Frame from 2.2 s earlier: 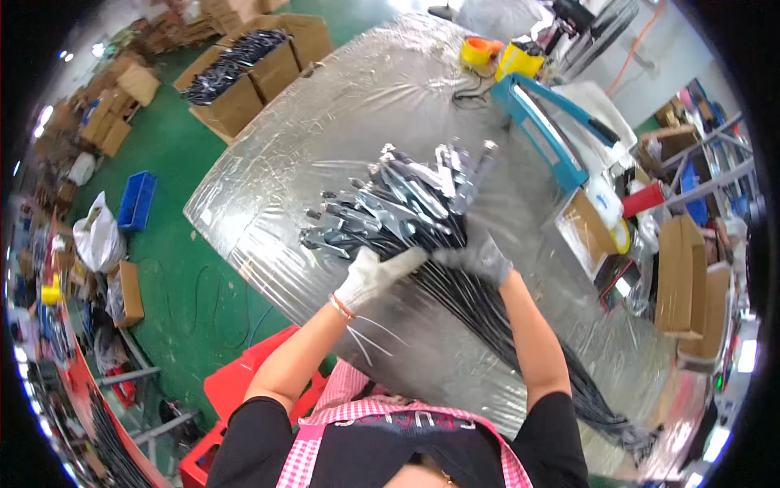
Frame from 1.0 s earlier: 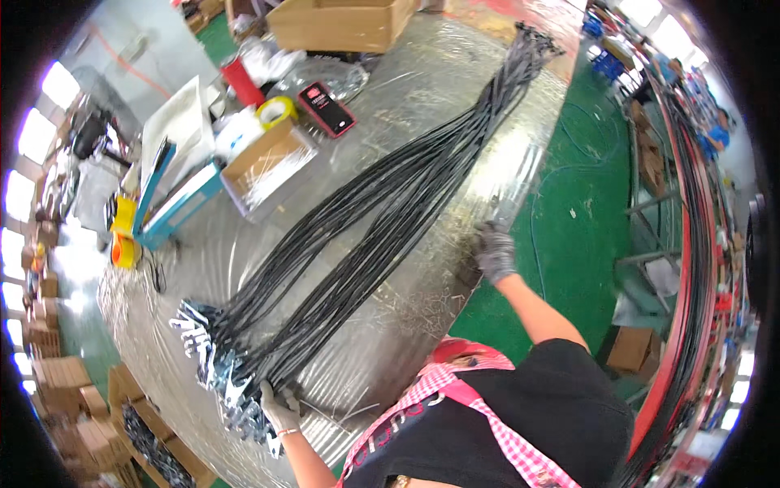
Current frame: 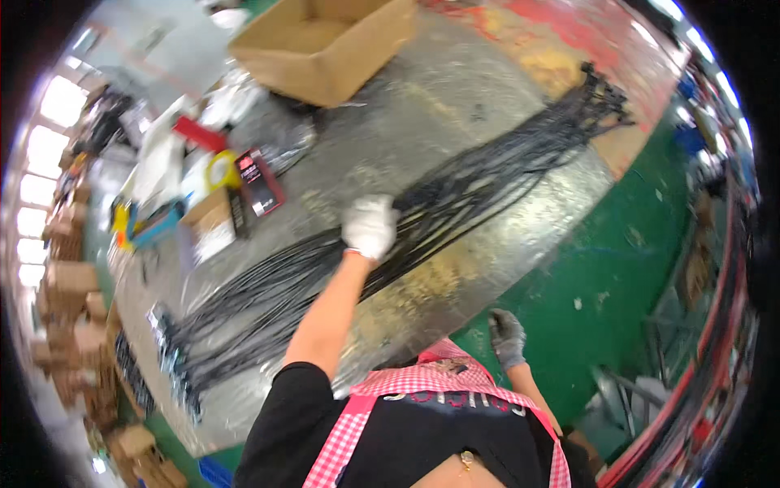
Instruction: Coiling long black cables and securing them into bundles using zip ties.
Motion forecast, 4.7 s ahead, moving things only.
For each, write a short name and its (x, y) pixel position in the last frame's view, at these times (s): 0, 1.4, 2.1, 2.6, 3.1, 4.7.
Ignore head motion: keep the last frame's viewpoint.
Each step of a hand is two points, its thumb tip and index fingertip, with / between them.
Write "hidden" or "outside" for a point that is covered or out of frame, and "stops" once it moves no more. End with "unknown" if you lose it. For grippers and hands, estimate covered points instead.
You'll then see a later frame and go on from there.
bunch of long black cables with metal clamps: (384, 232) (395, 210) (229, 325) stops
left hand: (393, 211)/(384, 202) (477, 247)/(456, 238) (467, 400)/(473, 400) (424, 419)/(425, 416) (376, 466)/(380, 462) (138, 428)/(145, 421)
right hand: (487, 318)/(486, 310) (498, 193)/(488, 176) (420, 322)/(407, 318) (333, 369)/(319, 368) (230, 383)/(220, 375) (191, 399)/(197, 399)

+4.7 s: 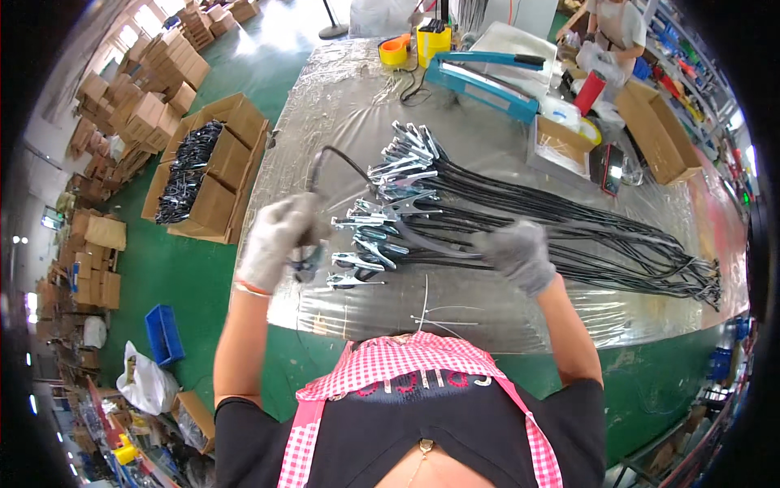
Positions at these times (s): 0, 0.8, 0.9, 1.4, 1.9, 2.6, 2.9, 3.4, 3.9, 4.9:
black cable with metal clamp: (335, 183) (338, 283) (335, 270) (303, 294) (339, 307) (330, 316) (334, 313) (373, 313) (371, 303) (375, 304)
white zip tie: hidden hidden hidden hidden hidden (420, 313) (420, 313) (455, 296) (360, 299) (378, 300)
left hand: (310, 196)/(322, 201) (343, 248)/(354, 249) (313, 239)/(343, 253) (299, 270)/(313, 277) (339, 324)/(339, 338) (335, 319)/(341, 337) (342, 320)/(347, 336) (387, 323)/(382, 334) (374, 321)/(376, 309) (375, 322)/(374, 293)
right hand: (478, 248)/(488, 254) (389, 255)/(382, 241) (417, 215)/(406, 192) (342, 309)/(337, 293) (368, 298)/(364, 286) (458, 480)/(450, 454) (462, 446)/(458, 396) (464, 306)/(464, 298) (385, 319)/(380, 314) (364, 305)/(362, 286)

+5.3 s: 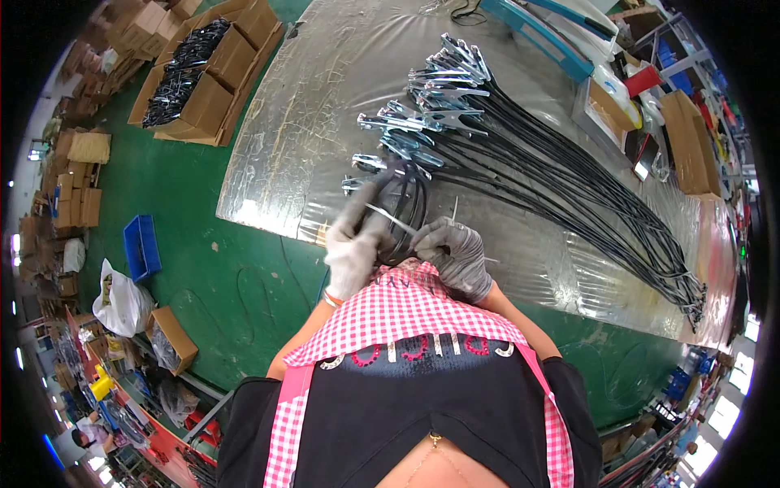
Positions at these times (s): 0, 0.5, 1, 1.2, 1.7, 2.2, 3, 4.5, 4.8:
black cable with metal clamp: (402, 217) (396, 214) (305, 160) (267, 144) (287, 156) (304, 164) (285, 148) (293, 145) (293, 145)
black cable with metal clamp: hidden hidden hidden hidden hidden hidden (475, 186) (464, 165) (401, 92)
white zip tie: (392, 220) (378, 214) (339, 207) (327, 205) (304, 201) (312, 209) hidden hidden (327, 162)
left hand: (376, 217)/(364, 187) (373, 217)/(384, 206) (269, 162)/(279, 174) (298, 177)/(291, 168) (272, 149)/(258, 136) (294, 157)/(285, 134) (326, 157)/(319, 134) (370, 110)/(368, 126) (271, 86)/(278, 86)
right hand: (421, 247)/(422, 245) (388, 220)/(380, 231) (454, 203)/(435, 222) (436, 202)/(426, 217) (331, 186)/(337, 165) (349, 196)/(354, 178) (453, 196)/(460, 182) (492, 182)/(494, 177) (502, 186)/(506, 186)

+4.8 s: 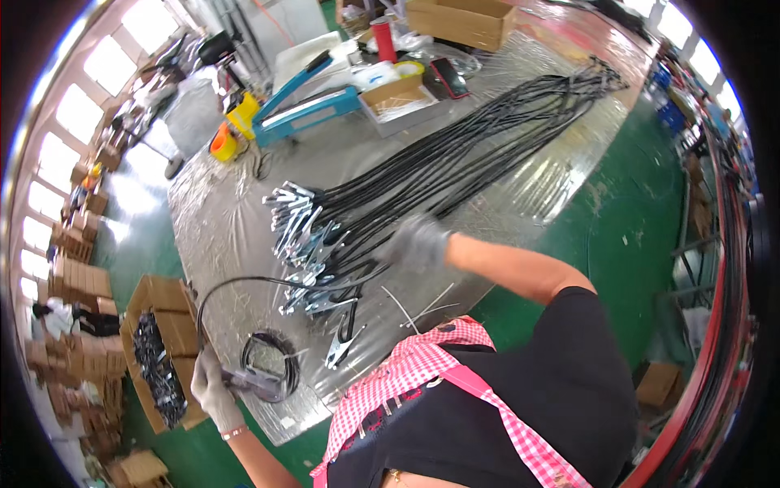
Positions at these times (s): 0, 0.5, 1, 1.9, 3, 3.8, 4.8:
black cable with metal clamp: (274, 283) (284, 357) (307, 360) (330, 350) (335, 333) stops
white zip tie: (399, 307) (399, 307) (399, 307) hidden (351, 328) (339, 328) (335, 337)
left hand: (215, 352)/(219, 347) (218, 361)/(244, 357) (268, 341)/(294, 339) (329, 359)/(341, 370) (353, 335)/(351, 324) (351, 335)/(336, 317) (343, 335)/(331, 318)
right hand: (390, 251)/(394, 245) (355, 239)/(343, 235) (318, 299)/(304, 291) (356, 333)/(357, 324) (373, 321)/(363, 321) (350, 326)/(329, 306) (351, 321)/(359, 321)

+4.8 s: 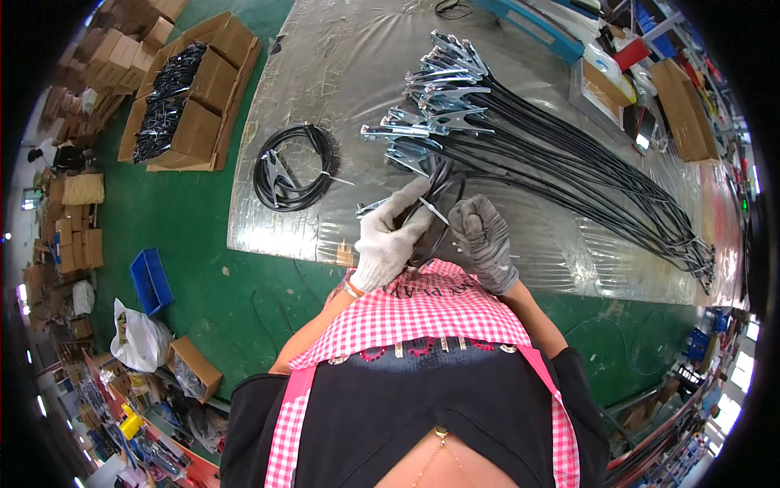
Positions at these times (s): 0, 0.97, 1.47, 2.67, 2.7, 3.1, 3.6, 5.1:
black cable with metal clamp: (433, 207) (313, 197) (290, 163) stops
black cable with metal clamp: hidden hidden hidden (480, 176) (478, 175) (464, 174) (470, 132) (378, 177)
white zip tie: (434, 211) (275, 264) (261, 133) hidden hidden hidden hidden hidden
left hand: (429, 212)/(426, 184) (278, 219)/(277, 208) (245, 183)/(254, 161) (361, 143)/(355, 114) (378, 140)/(374, 110) (385, 138)/(384, 122) (348, 150)/(348, 141) (384, 146)/(392, 152)
right hand: (464, 211)/(462, 217) (357, 210)/(358, 200) (341, 175)/(326, 166) (439, 163)/(441, 158) (436, 160)/(438, 155) (426, 148)/(429, 143) (428, 114)/(428, 107) (412, 150)/(414, 131)

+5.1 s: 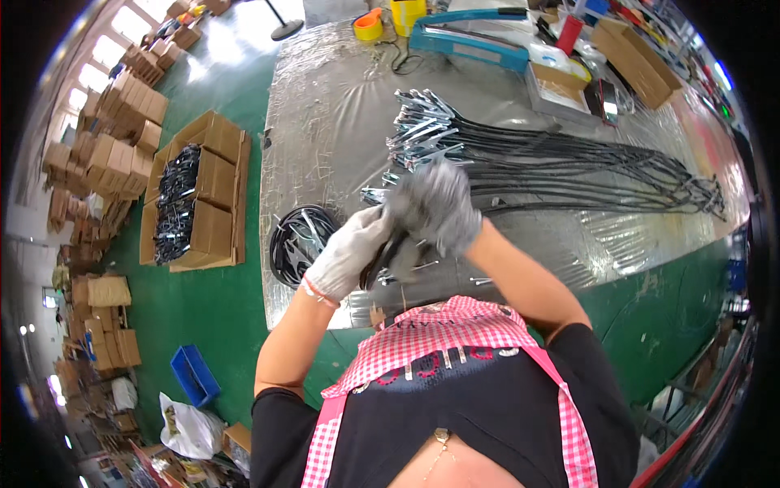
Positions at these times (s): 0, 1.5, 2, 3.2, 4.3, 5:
black cable with metal clamp: (392, 238) (446, 267) (441, 258) (443, 258) (389, 223) (298, 253)
white zip tie: (483, 279) (483, 272) (454, 265) (437, 246) (363, 274) hidden
left hand: (390, 212)/(398, 215) (453, 262)/(447, 278) (445, 274)/(446, 254) (447, 268)/(453, 239) (334, 246)/(350, 279) (266, 261)/(261, 250)
right hand: (415, 208)/(412, 190) (495, 278)/(497, 272) (457, 268)/(446, 265) (443, 253)/(446, 248) (416, 267)/(412, 281) (326, 241)/(324, 226)

